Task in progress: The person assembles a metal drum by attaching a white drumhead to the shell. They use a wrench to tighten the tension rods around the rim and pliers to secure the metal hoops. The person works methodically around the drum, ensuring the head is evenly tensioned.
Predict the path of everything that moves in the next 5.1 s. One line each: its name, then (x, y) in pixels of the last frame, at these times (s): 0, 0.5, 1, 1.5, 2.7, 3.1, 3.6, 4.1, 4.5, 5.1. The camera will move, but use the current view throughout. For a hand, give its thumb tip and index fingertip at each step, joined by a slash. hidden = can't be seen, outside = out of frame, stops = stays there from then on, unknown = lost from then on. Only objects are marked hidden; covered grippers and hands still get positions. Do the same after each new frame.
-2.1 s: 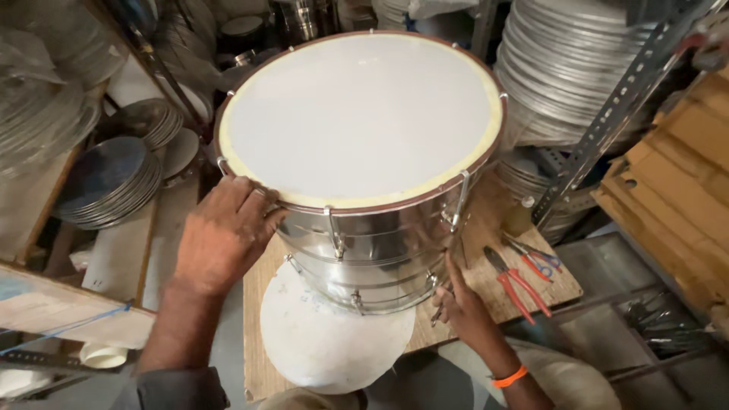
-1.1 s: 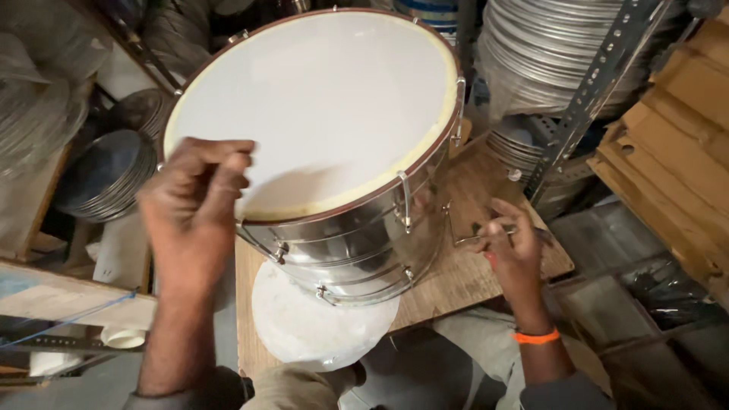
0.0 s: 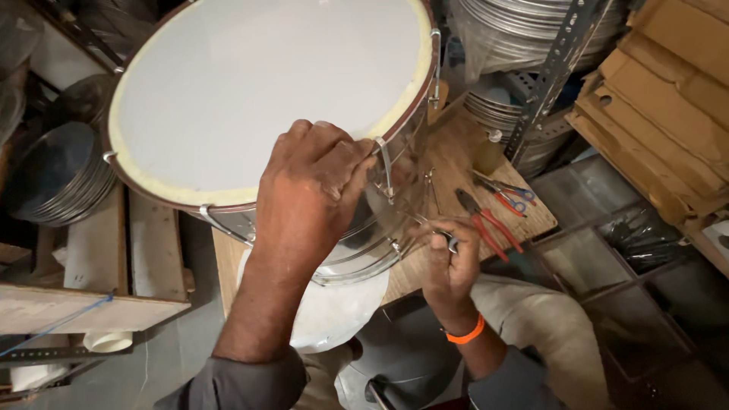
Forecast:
small steel wrench: (431, 228) (402, 245) (386, 221) (443, 199) (393, 227) (405, 171) (387, 220) (385, 216) (406, 177) (389, 219)
left hand: (372, 166)/(367, 150) (371, 162)/(362, 155) (373, 156)/(365, 149) (365, 151)/(360, 143) (367, 147)/(359, 143) (374, 151)/(364, 149) (365, 150)/(361, 144) (368, 150)/(360, 144) stops
right hand: (434, 238)/(439, 225) (413, 259)/(411, 241) (396, 254)/(396, 238) (464, 190)/(459, 182) (402, 246)/(405, 229) (435, 155)/(426, 149) (403, 249)/(404, 240) (372, 258)/(368, 249) (445, 161)/(430, 159) (380, 258)/(376, 250)

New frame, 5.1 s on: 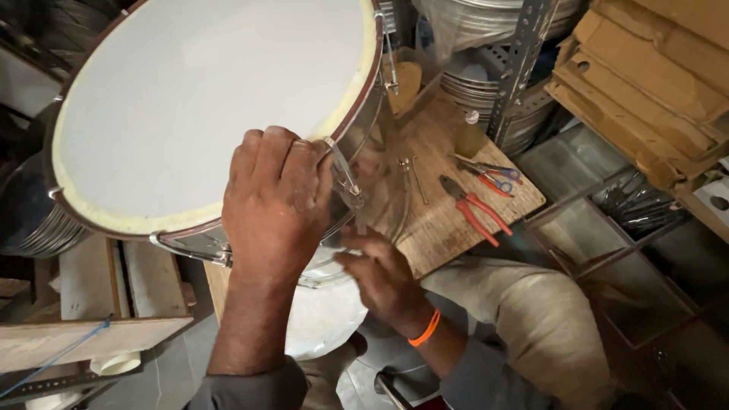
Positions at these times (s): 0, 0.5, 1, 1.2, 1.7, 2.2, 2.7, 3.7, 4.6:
metal drum with white drumhead: (226, 146) (218, 143) (250, 159) (250, 159) (250, 159) (225, 159) (217, 162) (188, 189) (194, 158)
small steel wrench: (360, 221) (423, 179) (328, 350) (289, 372) (307, 349) (217, 235) (229, 235) (317, 355) (394, 215)
large red-handled pliers: (473, 208) (473, 208) (473, 208) (451, 217) (460, 234) (381, 284) (369, 228) (467, 215) (467, 215)
left hand: (325, 154)/(315, 151) (327, 188)/(312, 168) (338, 335)/(344, 313) (300, 359)/(313, 347) (323, 341)/(322, 335) (214, 225)/(199, 222) (211, 231)/(209, 224) (331, 334)/(336, 260) (151, 249)/(119, 247)
right hand: (355, 262)/(350, 255) (449, 163)/(440, 157) (417, 298)/(416, 257) (466, 231)/(475, 197) (468, 225)/(465, 216) (383, 254)/(380, 236) (368, 225)/(370, 208) (375, 366)/(357, 317) (392, 226)/(383, 212)

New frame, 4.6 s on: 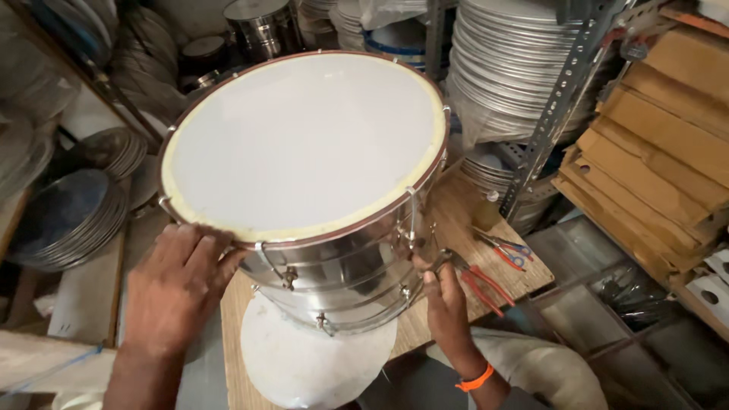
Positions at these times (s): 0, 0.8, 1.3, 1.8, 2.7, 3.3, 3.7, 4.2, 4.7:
metal drum with white drumhead: (308, 184) (365, 174) (388, 170) (391, 151) (387, 151) (383, 146) (380, 151) (373, 164) (334, 181)
small steel wrench: (431, 266) (472, 242) (487, 200) (465, 182) (483, 180) (456, 158) (476, 177) (454, 171) (440, 295)
left hand: (241, 253)/(220, 245) (379, 238)/(376, 222) (385, 224)/(392, 206) (381, 222)/(385, 205) (373, 229)/(379, 213) (369, 224)/(379, 206) (364, 229)/(370, 212) (369, 236)/(379, 218) (278, 259)/(265, 232)
right hand: (428, 275)/(420, 262) (474, 244)/(474, 236) (501, 203)/(497, 200) (473, 190)/(475, 186) (499, 181)/(495, 179) (474, 139)/(463, 135) (494, 179)/(487, 176) (468, 150)/(462, 150) (440, 277)/(442, 247)

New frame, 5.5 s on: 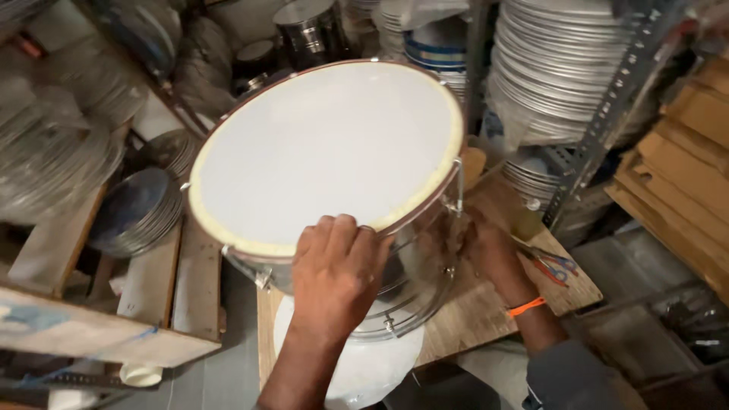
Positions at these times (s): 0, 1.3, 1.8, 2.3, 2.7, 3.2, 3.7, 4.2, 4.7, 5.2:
metal drum with white drumhead: (333, 191) (320, 180) (321, 178) (326, 180) (325, 180) (326, 177) (325, 176) (339, 198) stops
small steel wrench: hidden (467, 195) (473, 207) (480, 221) (481, 220) (481, 218) (453, 176) (490, 338) (476, 366) (473, 358)
left hand: (388, 239)/(371, 246) (435, 176)/(426, 167) (428, 180)/(428, 166) (427, 178)/(427, 163) (428, 176)/(426, 162) (428, 179)/(428, 164) (431, 184)/(438, 167) (320, 250)/(249, 183) (332, 262)/(263, 190) (348, 234)/(286, 171)
right hand: (466, 224)/(455, 212) (499, 183)/(487, 181) (456, 244)/(450, 240) (498, 220)/(491, 218) (486, 208)/(477, 202) (495, 220)/(488, 216) (463, 161)/(454, 161) (492, 313)/(487, 320) (475, 343)/(468, 344) (458, 346)/(456, 342)

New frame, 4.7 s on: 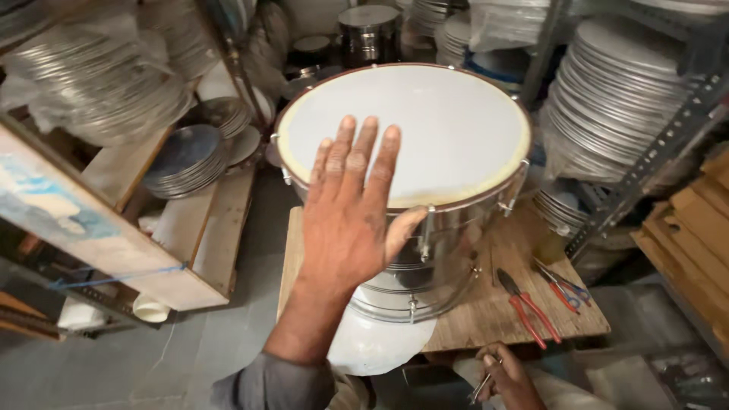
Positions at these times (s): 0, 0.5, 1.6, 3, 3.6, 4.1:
metal drum with white drumhead: (404, 182) (404, 182) (379, 177) (424, 154) stops
small steel wrench: (484, 382) (483, 373) hidden (505, 202) (515, 218) (523, 231)
left hand: (419, 216)/(385, 141) (434, 200)/(400, 133) (393, 219)/(367, 218) (490, 194)/(505, 171) stops
right hand: (488, 360)/(481, 359) (471, 357)/(469, 355) (486, 259)/(488, 230) (524, 196)/(509, 191) (500, 273)/(498, 268) (557, 229)/(546, 226)

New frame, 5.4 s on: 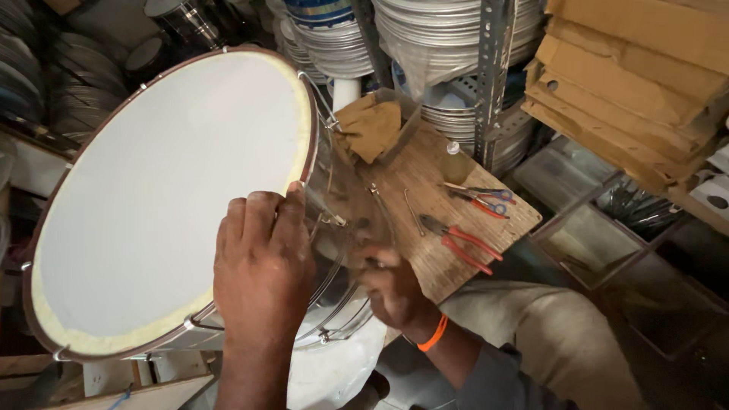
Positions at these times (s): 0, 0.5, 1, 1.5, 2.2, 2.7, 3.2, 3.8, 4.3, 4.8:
metal drum with white drumhead: (203, 214) (183, 245) (198, 222) (201, 223) (200, 210) (203, 205) (202, 204) (198, 204) (204, 196) (206, 199)
small steel wrench: (362, 253) (362, 190) (397, 303) (396, 286) (393, 254) (384, 248) (376, 241) (373, 198) (375, 215) (377, 235)
left hand: (294, 218)/(293, 188) (296, 228)/(292, 189) (179, 345)/(145, 325) (218, 311)/(191, 317) (285, 216)/(274, 190) (283, 213)/(277, 188) (285, 205)/(272, 196) (280, 217)/(272, 192) (284, 204)/(273, 190) (282, 202)/(274, 192)
right hand: (370, 277)/(369, 270) (367, 168)/(360, 171) (389, 287)/(381, 251) (384, 264)/(366, 225) (411, 263)/(404, 255) (388, 249)/(378, 244) (396, 252)/(395, 241) (398, 181)/(389, 178) (366, 261)/(366, 260) (395, 239)/(392, 232)

